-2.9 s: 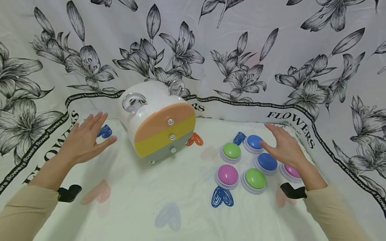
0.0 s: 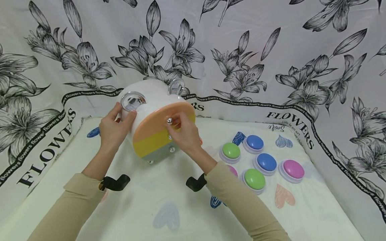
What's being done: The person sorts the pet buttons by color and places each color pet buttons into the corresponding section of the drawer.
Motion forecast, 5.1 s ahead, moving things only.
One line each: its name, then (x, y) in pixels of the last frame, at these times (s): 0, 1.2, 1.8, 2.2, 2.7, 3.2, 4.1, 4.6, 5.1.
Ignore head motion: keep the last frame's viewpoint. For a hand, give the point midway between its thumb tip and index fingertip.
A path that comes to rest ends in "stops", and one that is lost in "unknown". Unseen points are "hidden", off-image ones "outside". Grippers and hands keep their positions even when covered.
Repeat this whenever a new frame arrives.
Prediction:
orange drawer with silver knob: (164, 120) (167, 124) (169, 128) (170, 130) (172, 132) (173, 135) stops
right hand: (164, 122) (170, 126) (176, 132) (180, 136) (183, 141) (186, 145) (190, 151) (191, 153) (210, 156)

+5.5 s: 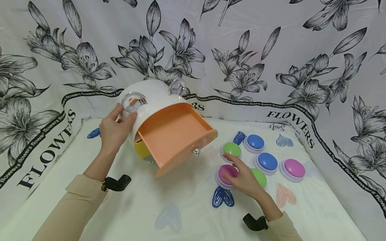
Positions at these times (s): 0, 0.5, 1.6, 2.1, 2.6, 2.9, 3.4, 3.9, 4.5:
pink pet button: (227, 176) (228, 176) (227, 173) (231, 164) (235, 153) (237, 145) (236, 132) (229, 118) (209, 112)
right hand: (218, 165) (221, 171) (222, 171) (226, 162) (230, 150) (232, 143) (232, 129) (224, 115) (203, 110)

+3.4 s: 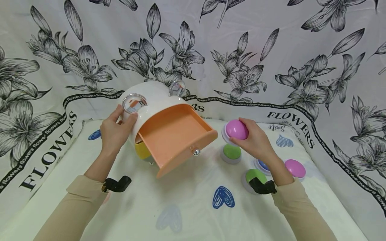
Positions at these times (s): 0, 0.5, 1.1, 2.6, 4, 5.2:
pink pet button: (236, 132) (229, 118) (209, 112) (158, 135) (162, 138) (162, 138)
right hand: (232, 129) (224, 116) (203, 110) (150, 133) (153, 128) (219, 115)

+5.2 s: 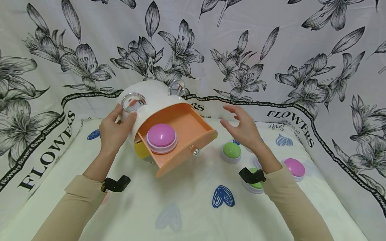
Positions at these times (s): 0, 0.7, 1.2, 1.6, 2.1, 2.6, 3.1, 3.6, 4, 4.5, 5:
pink pet button: (294, 169) (294, 169) (294, 169) (294, 169) (293, 169) (293, 169) (293, 169) (300, 160) (295, 153) (281, 142) (263, 131)
right hand: (219, 115) (255, 133) (283, 139) (291, 154) (294, 165) (294, 168) (295, 169) (302, 159) (296, 152) (280, 141) (261, 128)

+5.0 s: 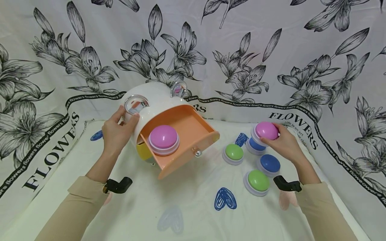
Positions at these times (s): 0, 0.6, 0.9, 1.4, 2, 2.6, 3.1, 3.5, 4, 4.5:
pink pet button: (265, 133) (246, 122) (237, 117) (218, 112) (197, 118) (190, 125) stops
right hand: (264, 130) (243, 120) (233, 115) (215, 111) (192, 116) (185, 123) (184, 124) (184, 125) (184, 120) (193, 118)

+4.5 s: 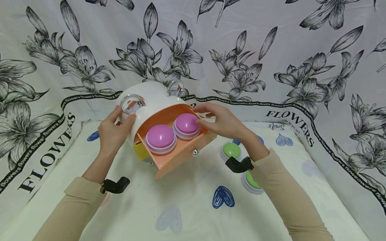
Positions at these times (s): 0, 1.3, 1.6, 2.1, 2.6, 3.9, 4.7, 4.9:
orange drawer with silver knob: (176, 138) (176, 138) (176, 137) (177, 138) (175, 136) (167, 127) (163, 122) (164, 121)
right hand: (190, 117) (195, 152) (190, 153) (189, 153) (186, 149) (170, 130) (163, 123) (163, 122)

